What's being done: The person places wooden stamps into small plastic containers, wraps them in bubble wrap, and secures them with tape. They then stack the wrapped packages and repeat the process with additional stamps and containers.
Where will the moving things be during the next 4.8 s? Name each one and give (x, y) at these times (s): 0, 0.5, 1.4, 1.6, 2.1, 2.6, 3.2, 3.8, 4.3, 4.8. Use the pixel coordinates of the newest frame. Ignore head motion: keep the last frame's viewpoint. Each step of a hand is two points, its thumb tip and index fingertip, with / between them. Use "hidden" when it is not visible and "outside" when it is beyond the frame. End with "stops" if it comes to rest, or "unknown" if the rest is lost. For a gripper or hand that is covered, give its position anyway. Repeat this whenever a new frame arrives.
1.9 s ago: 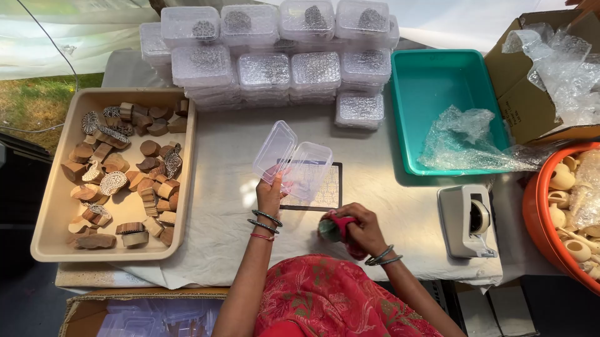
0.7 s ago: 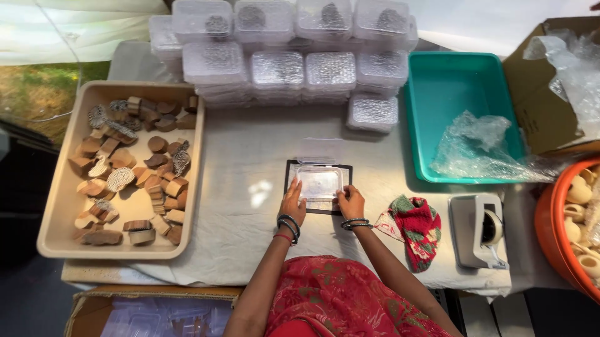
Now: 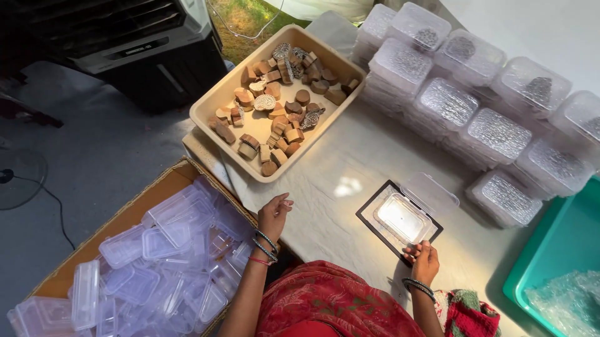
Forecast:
red and green floral cloth: (469, 316) (469, 316) (456, 313) (448, 319) (406, 259) (391, 286) (410, 281) (435, 273) (437, 268) (439, 265)
carved oblong wooden stamp: hidden hidden (350, 219) (376, 245) (413, 241) (424, 254) (411, 250) (435, 256) (436, 264) (423, 268)
left hand: (287, 203)/(289, 195) (277, 141)/(267, 126) (345, 207)/(356, 197) (379, 229)/(391, 233) (416, 239)/(423, 241) (422, 233)/(435, 248) (410, 238)/(417, 243) (426, 259)/(432, 261) (433, 260)/(441, 252) (427, 275)/(429, 262)
right hand: (428, 242)/(420, 244) (432, 241)/(425, 242) (446, 318)/(474, 318) (450, 332)/(466, 327) (402, 288)/(403, 270) (406, 317)/(402, 299) (413, 310)/(418, 294) (433, 299)/(444, 284) (439, 295)/(448, 281) (443, 296)/(446, 278)

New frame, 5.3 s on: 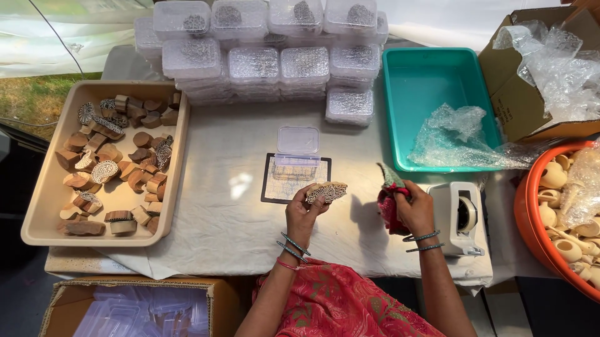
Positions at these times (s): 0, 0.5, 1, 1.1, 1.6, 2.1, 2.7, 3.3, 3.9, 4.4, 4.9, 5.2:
clear hinged plastic container: (296, 159) (296, 159) (298, 165) (297, 166) (296, 167) (296, 168) (298, 169) (297, 175) stops
red and green floral cloth: (392, 199) (405, 210) stops
carved oblong wooden stamp: (325, 193) (333, 199) (344, 169) (339, 164) (300, 170) stops
left hand: (323, 198)/(318, 187) (315, 193)/(321, 187) (296, 178)/(285, 157) (294, 188)/(289, 175) (290, 197)/(289, 185) (289, 199)/(290, 185) (288, 200)/(289, 183) (281, 184)/(275, 170) (287, 193)/(281, 172) (290, 197)/(283, 177) (301, 190)/(287, 172) (295, 193)/(284, 172)
right hand: (399, 192)/(398, 181) (333, 213)/(333, 184) (343, 179)/(350, 164) (338, 173)/(346, 157) (301, 175)/(302, 163) (301, 176)/(298, 164) (316, 149)/(314, 148) (308, 190)/(304, 180) (310, 192)/(313, 160) (311, 195)/(316, 165) (315, 190)/(319, 160) (340, 177)/(344, 159)

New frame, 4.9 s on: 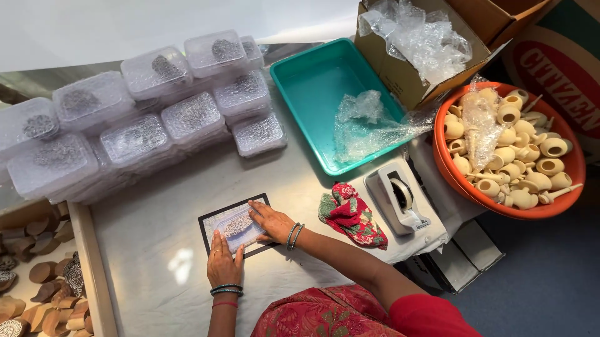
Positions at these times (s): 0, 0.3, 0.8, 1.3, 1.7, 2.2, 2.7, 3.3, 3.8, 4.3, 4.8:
large bubble wrap sheet: (370, 133) (370, 133) (370, 137) (351, 140) (299, 167) (306, 202) (261, 215) (303, 210) (273, 252) (267, 252) (250, 222)
smaller bubble wrap piece: hidden hidden hidden (352, 107) (352, 107) (331, 152) (362, 119) stops
left hand: (244, 248)/(222, 236) (239, 253)/(219, 238) (247, 262)/(225, 241) (251, 254)/(230, 237) (305, 187)/(272, 178) (288, 202)/(279, 188) (245, 229)/(237, 214) (230, 245)/(250, 225) (240, 273)/(238, 252) (227, 285)/(225, 268) (191, 267)/(188, 252)
right hand: (259, 240)/(249, 209) (276, 219)/(273, 199) (385, 135)/(384, 129) (370, 144)/(371, 140) (320, 208)/(320, 203) (334, 158)/(337, 138) (294, 195)/(291, 182) (290, 258)/(284, 252) (291, 314)/(285, 301) (280, 224)/(288, 191) (296, 196)/(298, 195)

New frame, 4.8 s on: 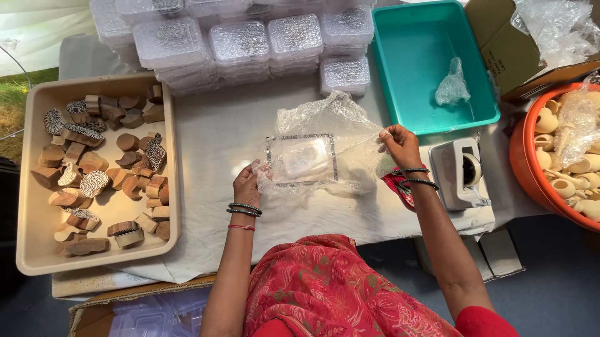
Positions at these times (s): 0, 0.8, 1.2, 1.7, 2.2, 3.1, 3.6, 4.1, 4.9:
large bubble wrap sheet: (323, 150) (330, 132) (332, 127) (401, 121) (491, 89) (456, 83) stops
smaller bubble wrap piece: (452, 85) (452, 85) (452, 85) (452, 85) (452, 85) (448, 78) (395, 108) (363, 134) (327, 156)
left hand: (261, 173)/(259, 161) (257, 185)/(246, 157) (275, 179)/(266, 154) (305, 161)/(297, 144) (315, 165)/(302, 146) (313, 172)/(299, 152) (377, 132)/(352, 105) (331, 151)/(322, 170) (303, 150)/(307, 141)
right hand: (382, 133)/(382, 135) (398, 116)/(397, 113) (385, 127)/(384, 119) (428, 140)/(427, 122) (482, 119)/(480, 110) (453, 68)/(457, 68) (420, 98)/(412, 99) (386, 107)/(382, 109) (317, 193)/(310, 172)

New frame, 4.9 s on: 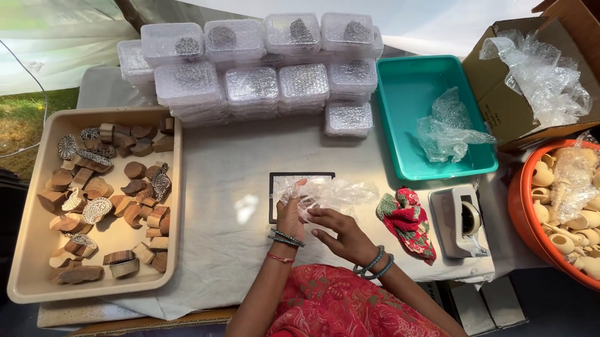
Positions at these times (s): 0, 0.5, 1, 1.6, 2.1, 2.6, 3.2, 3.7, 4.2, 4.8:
smaller bubble wrap piece: (326, 194) (316, 198) (297, 185) (292, 194) (305, 196) (286, 192) (277, 170) (292, 161) (308, 186) (301, 188)
left hand: (302, 188)/(307, 179) (318, 200)/(296, 173) (265, 180)/(269, 180) (253, 196)/(258, 189) (297, 212)/(296, 186) (224, 196)/(234, 190) (248, 200)/(254, 186) (250, 198)/(252, 186) (266, 188)/(267, 196) (229, 209)/(229, 208)
right hand: (313, 235)/(307, 214) (324, 185)/(330, 181) (333, 170)/(331, 169) (316, 203)/(332, 178) (308, 210)/(307, 182) (368, 188)/(364, 186) (320, 146)/(323, 154) (325, 151)/(328, 148) (365, 210)/(372, 204) (307, 190)/(309, 172)

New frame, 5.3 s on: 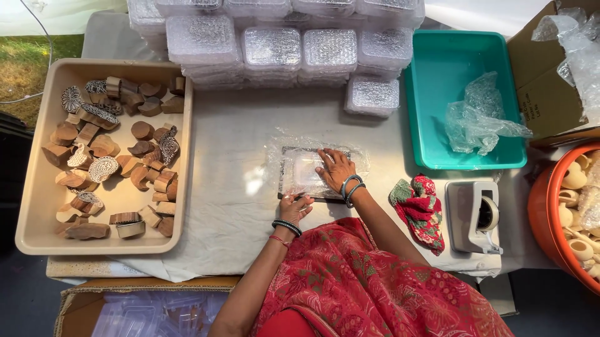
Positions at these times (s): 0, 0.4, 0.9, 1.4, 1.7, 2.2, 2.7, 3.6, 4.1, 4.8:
smaller bubble wrap piece: (314, 167) (328, 159) (334, 167) (331, 165) (333, 166) (314, 171) (312, 169) (317, 166) stops
left hand: (307, 196)/(303, 191) (323, 193)/(318, 187) (319, 229)/(318, 236) (314, 170)/(308, 147) (302, 169)/(294, 154) (268, 198)/(268, 201) (311, 180)/(314, 155) (316, 178)/(317, 157) stops
right hand: (316, 169)/(318, 149) (322, 172)/(323, 158) (324, 173)/(324, 156) (326, 173)/(325, 150) (324, 175)/(322, 158) (315, 172)/(319, 152) (313, 173)/(316, 151) (357, 218)/(355, 210) (323, 194)/(321, 194) (313, 194)/(319, 191)

